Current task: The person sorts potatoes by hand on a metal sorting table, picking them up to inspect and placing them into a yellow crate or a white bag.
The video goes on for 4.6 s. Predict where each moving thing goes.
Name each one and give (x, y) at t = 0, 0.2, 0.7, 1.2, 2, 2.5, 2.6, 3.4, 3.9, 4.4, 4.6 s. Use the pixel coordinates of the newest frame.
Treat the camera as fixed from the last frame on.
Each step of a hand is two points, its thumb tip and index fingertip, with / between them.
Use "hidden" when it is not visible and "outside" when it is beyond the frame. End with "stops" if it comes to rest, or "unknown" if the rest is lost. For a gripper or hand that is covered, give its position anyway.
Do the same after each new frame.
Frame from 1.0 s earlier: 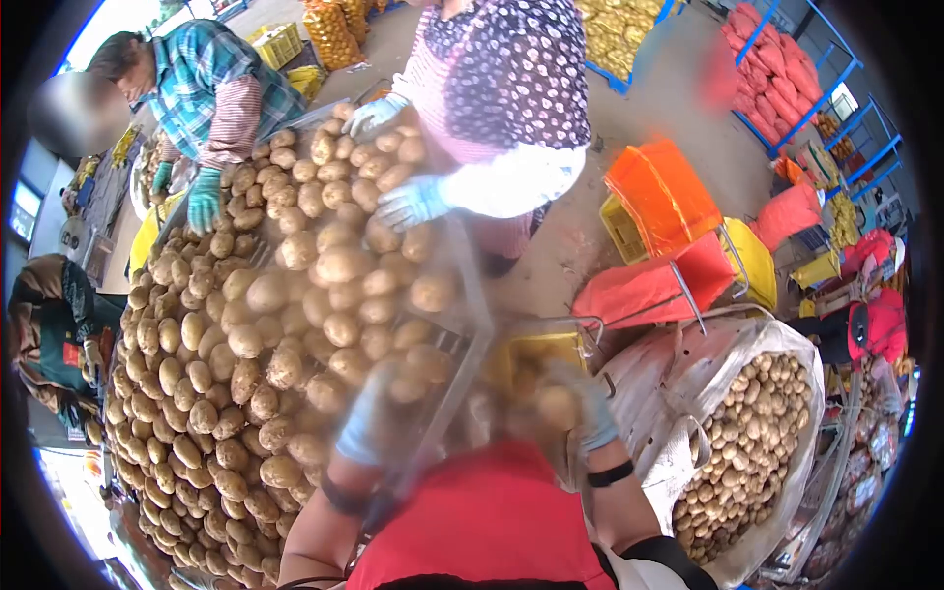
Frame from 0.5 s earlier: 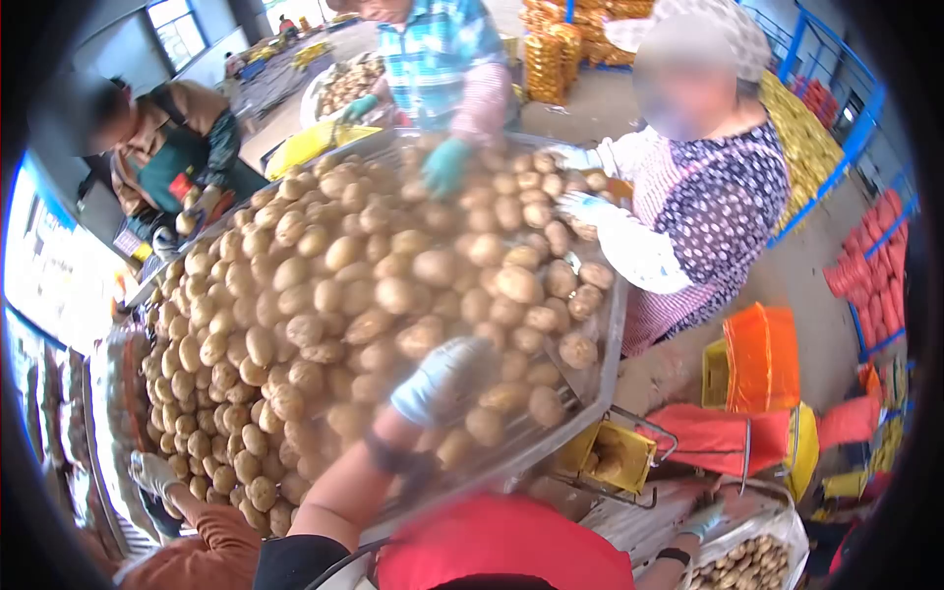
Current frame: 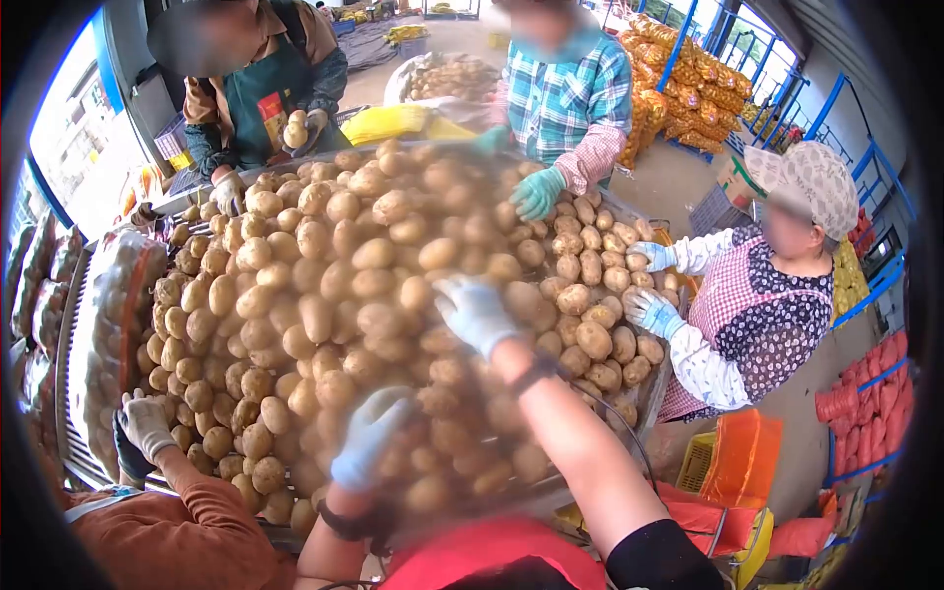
long oval potato: hidden hidden hidden (573, 393) (569, 407) (566, 418) (571, 418) (582, 434) (570, 440) (639, 505) (631, 517)
round tan potato: hidden hidden hidden hidden (547, 346) (551, 370) (562, 372) (575, 389) (562, 395) (650, 471) (646, 500)
large brown potato: hidden hidden hidden (524, 340) (524, 340) (524, 340) (524, 340) (476, 278) (521, 310) hidden hidden
large pinkish potato: (523, 296) (523, 296) (523, 296) (523, 296) (523, 296) (523, 296) (523, 296) (523, 296) (523, 296) (536, 280) (540, 276)
left hand: (405, 402)/(414, 392) (392, 364)/(396, 353) (461, 298)/(457, 284) (461, 291)/(495, 295) (545, 354)/(544, 331) (530, 377)/(532, 352) (499, 329)/(504, 312) (469, 288)/(462, 269) (504, 317)/(500, 306) (578, 324)/(547, 281) (603, 261)/(584, 254)
right hand: (442, 298)/(442, 285) (429, 282)/(434, 275) (542, 352)/(540, 339) (580, 358)/(572, 349) (542, 372)/(564, 342) (572, 364)/(545, 371) (580, 367)/(552, 377) (595, 383)/(567, 393) (587, 385)/(561, 394) (662, 471)/(642, 473) (653, 497)/(649, 497)

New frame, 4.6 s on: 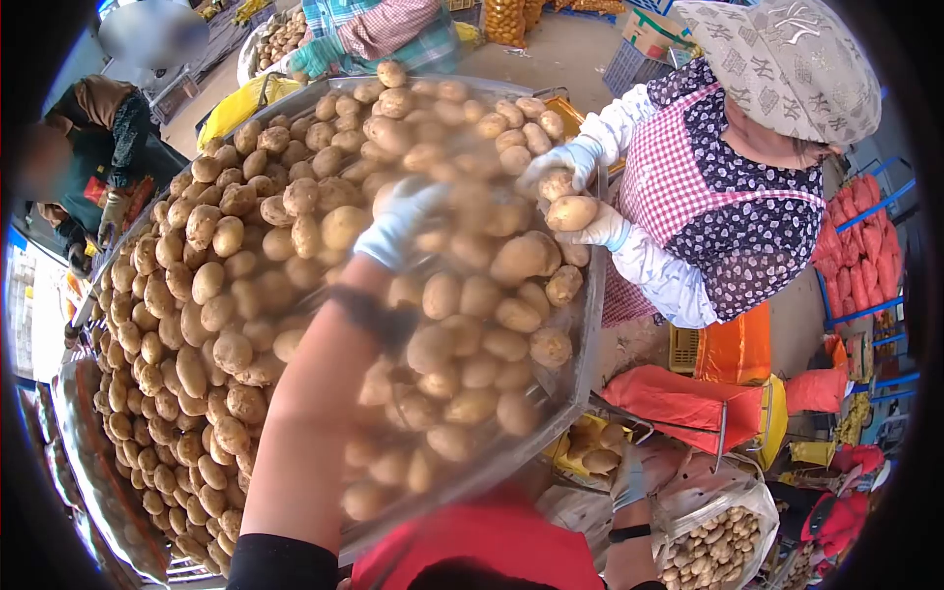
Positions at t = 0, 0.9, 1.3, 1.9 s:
large pinkish potato: (387, 228) (397, 205) stops
left hand: (446, 191)/(432, 181) (291, 391)/(271, 365) (308, 358)/(300, 325) (271, 358)/(266, 335)
right hand: (620, 436)/(618, 431) (420, 282)/(424, 244) (377, 343)/(363, 332) (351, 318)/(351, 286)

